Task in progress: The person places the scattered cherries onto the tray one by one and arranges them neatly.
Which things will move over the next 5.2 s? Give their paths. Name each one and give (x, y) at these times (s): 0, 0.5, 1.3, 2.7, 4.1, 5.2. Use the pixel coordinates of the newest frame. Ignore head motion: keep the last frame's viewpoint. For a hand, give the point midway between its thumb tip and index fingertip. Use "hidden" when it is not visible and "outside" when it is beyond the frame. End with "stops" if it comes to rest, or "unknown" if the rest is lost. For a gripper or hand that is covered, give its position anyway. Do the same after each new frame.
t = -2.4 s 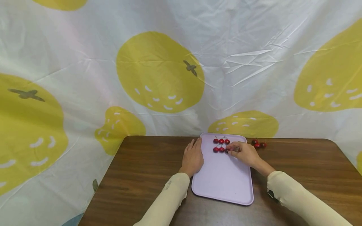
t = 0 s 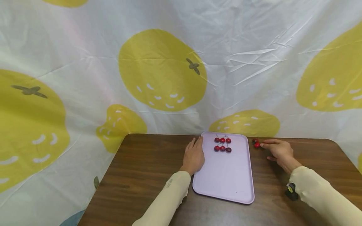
dark red cherry: (263, 145) (263, 144) (228, 155) (216, 158) stops
right hand: (259, 141) (259, 141) (227, 152) (215, 154) (258, 137) (253, 138)

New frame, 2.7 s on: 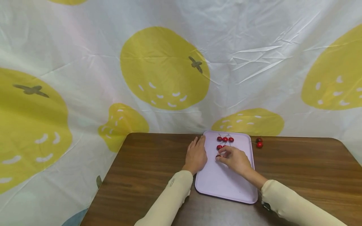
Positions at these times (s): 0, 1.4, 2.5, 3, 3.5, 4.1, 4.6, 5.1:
dark red cherry: (259, 140) (259, 140) hidden hidden hidden hidden (241, 146) (227, 158)
right hand: (218, 153) (261, 136) (256, 137) (255, 138) (255, 140) (254, 139) (240, 145) (227, 157)

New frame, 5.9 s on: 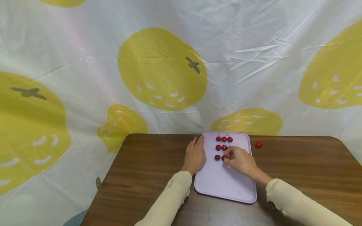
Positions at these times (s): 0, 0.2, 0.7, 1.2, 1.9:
right hand: (224, 156) (224, 156) (233, 151) (260, 139) (256, 141)

